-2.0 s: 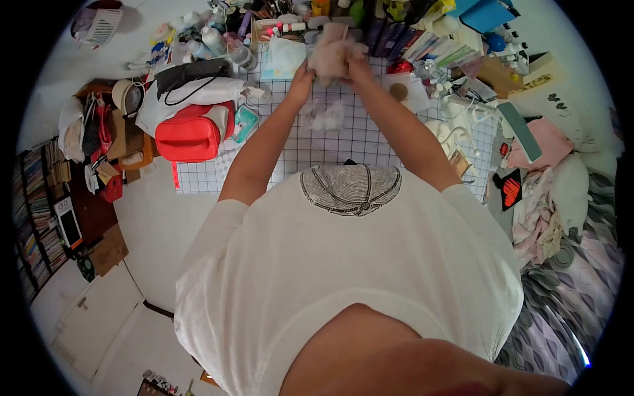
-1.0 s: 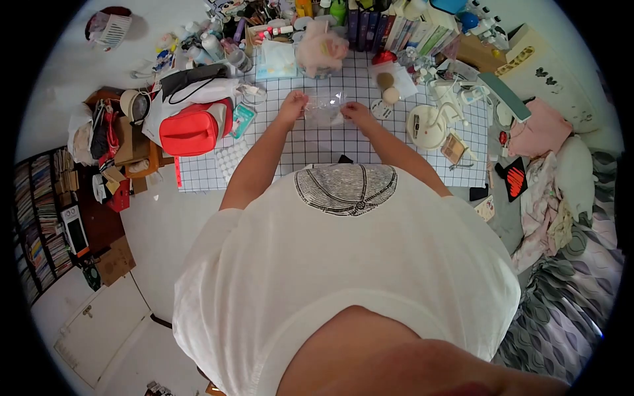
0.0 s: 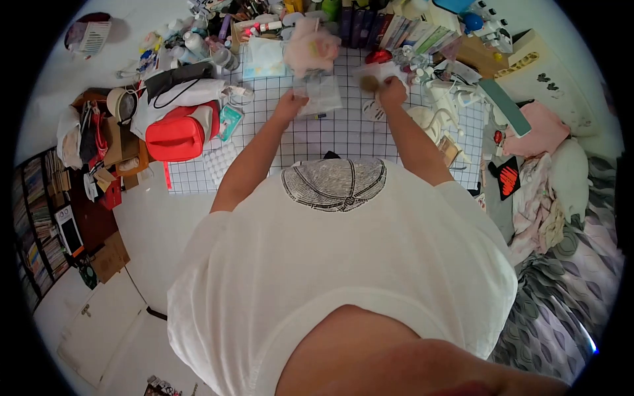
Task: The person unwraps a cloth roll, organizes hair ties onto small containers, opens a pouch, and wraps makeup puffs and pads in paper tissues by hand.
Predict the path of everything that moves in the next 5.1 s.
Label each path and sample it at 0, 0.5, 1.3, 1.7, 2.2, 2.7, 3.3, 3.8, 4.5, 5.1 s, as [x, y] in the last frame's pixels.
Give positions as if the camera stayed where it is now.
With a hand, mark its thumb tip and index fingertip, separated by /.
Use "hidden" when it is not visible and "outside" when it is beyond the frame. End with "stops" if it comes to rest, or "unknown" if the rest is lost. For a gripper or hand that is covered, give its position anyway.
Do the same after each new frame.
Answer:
small clear plastic bag: [319, 96] [318, 104] [326, 110] [322, 109] [328, 99] [327, 98] [324, 99] [326, 98] hidden hidden
brown round puff in a clear sleeve: [369, 83] [363, 87] [341, 109] [326, 109] [329, 99] [327, 99] [325, 101] [326, 102] [338, 98] [357, 93]
white translucent tissue sheets: [392, 72] [392, 72] [392, 72] [392, 72] [392, 72] [392, 72] [381, 72] [376, 73] [371, 80] [364, 68]
left hand: [307, 98]/[306, 95] [307, 101]/[307, 98] [323, 96]/[325, 95] [319, 103]/[316, 96] [320, 92]/[319, 87] [318, 92]/[319, 88] [316, 94]/[316, 91] [317, 95]/[319, 92] [328, 92]/[327, 89] [353, 88]/[330, 76]
right hand: [375, 88]/[386, 81] [364, 90]/[379, 80] [347, 98]/[350, 93] [375, 106]/[385, 97] [384, 76]/[409, 88] [411, 79]/[421, 86] [390, 75]/[407, 77] [379, 79]/[394, 73] [390, 82]/[404, 82] [369, 84]/[386, 72]

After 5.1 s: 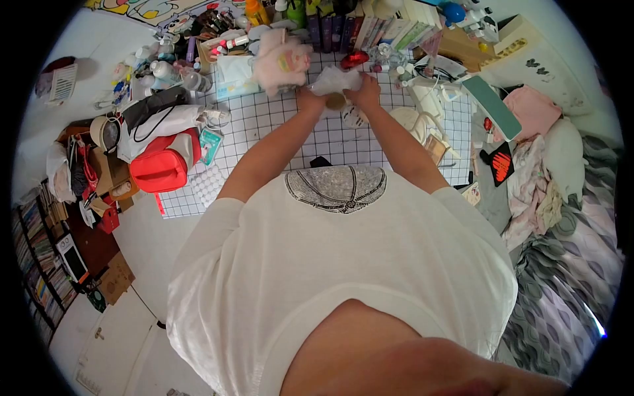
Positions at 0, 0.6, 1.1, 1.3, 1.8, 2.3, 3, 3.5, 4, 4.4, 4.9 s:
brown round puff in a clear sleeve: [335, 100] [344, 99] [344, 104] [344, 104] [343, 103] [342, 96] [308, 116] [314, 113] [315, 115] [313, 115] [309, 116]
white translucent tissue sheets: [337, 80] [346, 80] [348, 83] [347, 84] [349, 86] [346, 82] [337, 101] [317, 107] [318, 111] [316, 111] [312, 113]
left hand: [330, 96]/[306, 85] [336, 100]/[325, 76] [339, 105]/[333, 74] [338, 106]/[329, 74] [339, 104]/[333, 77] [338, 101]/[332, 81] [304, 119]/[299, 104] [306, 117]/[303, 102] [304, 121]/[304, 109] [304, 121]/[303, 113] [302, 121]/[297, 111]
right hand: [347, 90]/[364, 75] [354, 92]/[364, 71] [356, 93]/[364, 74] [356, 95]/[362, 78] [355, 102]/[361, 76] [354, 95]/[358, 77] [353, 107]/[361, 87] [322, 102]/[319, 100] [323, 97]/[326, 98] [326, 99]/[323, 100] [318, 103]/[325, 93]

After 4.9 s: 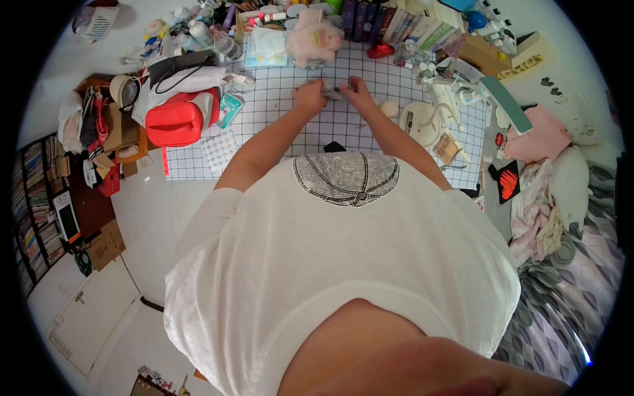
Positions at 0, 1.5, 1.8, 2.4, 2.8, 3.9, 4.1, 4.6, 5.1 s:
brown round puff in a clear sleeve: [332, 94] [329, 98] [331, 101] [332, 101] [317, 89] [312, 93] stops
white translucent tissue sheets: [335, 92] [351, 93] [347, 93] [342, 97] [340, 77] [356, 99] [355, 101] [352, 98] [345, 89]
left hand: [325, 98]/[321, 88] [321, 92]/[323, 87] [320, 97]/[328, 91] [322, 95]/[329, 89] [306, 88]/[309, 79] [350, 112]/[353, 101] [347, 113]/[349, 100] [340, 111]/[343, 100] [332, 98]/[333, 91]
right hand: [342, 82]/[350, 77] [363, 93]/[362, 87] [354, 94]/[358, 85] [349, 94]/[346, 88] [356, 85]/[358, 77] [365, 84]/[365, 75] [367, 84]/[368, 78] [370, 80]/[371, 77] [362, 85]/[361, 83]

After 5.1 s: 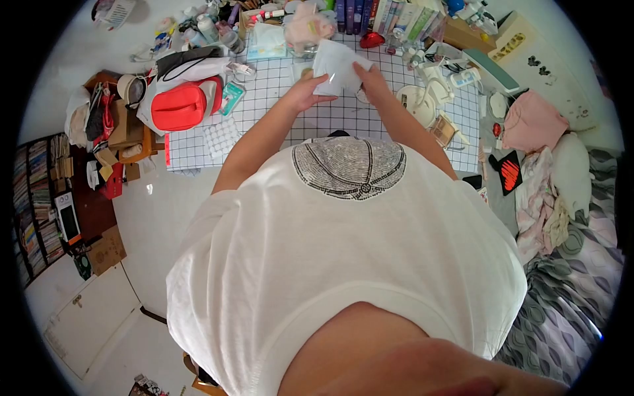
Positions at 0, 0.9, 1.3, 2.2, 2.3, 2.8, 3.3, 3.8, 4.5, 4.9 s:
white translucent tissue sheets: [339, 67] [337, 64] [347, 75] [341, 77] [341, 78] [338, 92] [325, 88] [318, 95] [286, 95] [297, 90]
left hand: [327, 74]/[328, 70] [341, 77]/[342, 71] [341, 89]/[343, 78] [341, 84]/[342, 75] [342, 85]/[341, 75] [342, 81]/[350, 80] [331, 74]/[342, 76] [324, 85]/[336, 85] [289, 84]/[308, 86] [299, 83]/[307, 89]
right hand: [354, 63]/[354, 63] [339, 69]/[349, 68] [360, 59]/[364, 58] [351, 66]/[355, 60] [346, 59]/[355, 57] [330, 67]/[338, 68] [321, 102]/[325, 56] [318, 107]/[316, 64] [294, 90]/[293, 77] [300, 93]/[300, 75]

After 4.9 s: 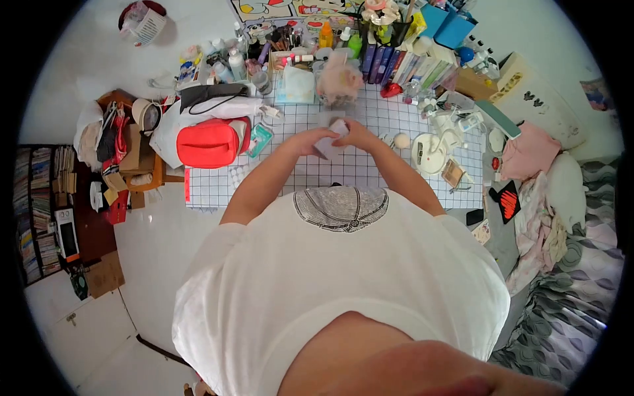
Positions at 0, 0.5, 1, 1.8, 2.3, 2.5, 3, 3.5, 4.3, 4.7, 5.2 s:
white translucent tissue sheets: [332, 140] [327, 134] [318, 123] [323, 103] [334, 88] [331, 81] [329, 93] [312, 119] [314, 137] [308, 126] [309, 112]
left hand: [337, 135]/[340, 139] [327, 133]/[328, 131] [323, 123]/[323, 118] [326, 114]/[323, 106] [335, 103]/[330, 91] [331, 100]/[326, 89] [326, 113]/[318, 101] [309, 127]/[308, 118] [309, 144]/[305, 132] [301, 132]/[300, 119] [302, 121]/[297, 108]
right hand: [335, 144]/[333, 125] [328, 138]/[326, 120] [323, 113]/[326, 105] [328, 107]/[328, 100] [336, 95]/[340, 86] [330, 86]/[346, 72] [321, 89]/[336, 88] [323, 111]/[326, 108] [318, 137]/[326, 129] [311, 131]/[313, 129] [310, 118]/[318, 121]

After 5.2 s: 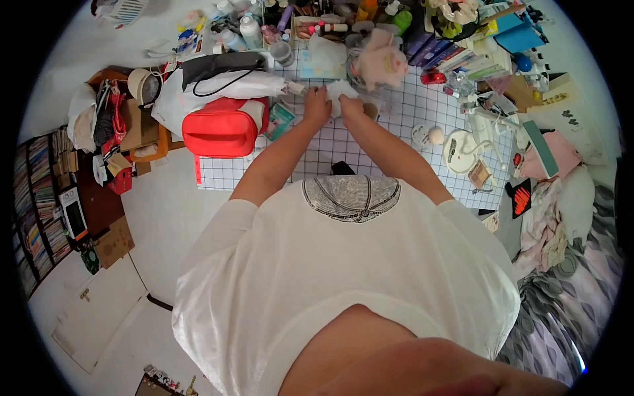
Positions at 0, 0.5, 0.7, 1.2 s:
white translucent tissue sheets: [340, 95] [338, 101] [336, 104] [335, 114]
left hand: [329, 102]/[324, 86] [331, 114]/[326, 100] [327, 126]/[328, 117] [283, 139]/[285, 132]
right hand: [339, 98]/[346, 100] [343, 107]/[344, 107] [342, 114]/[346, 112] [299, 137]/[299, 130]

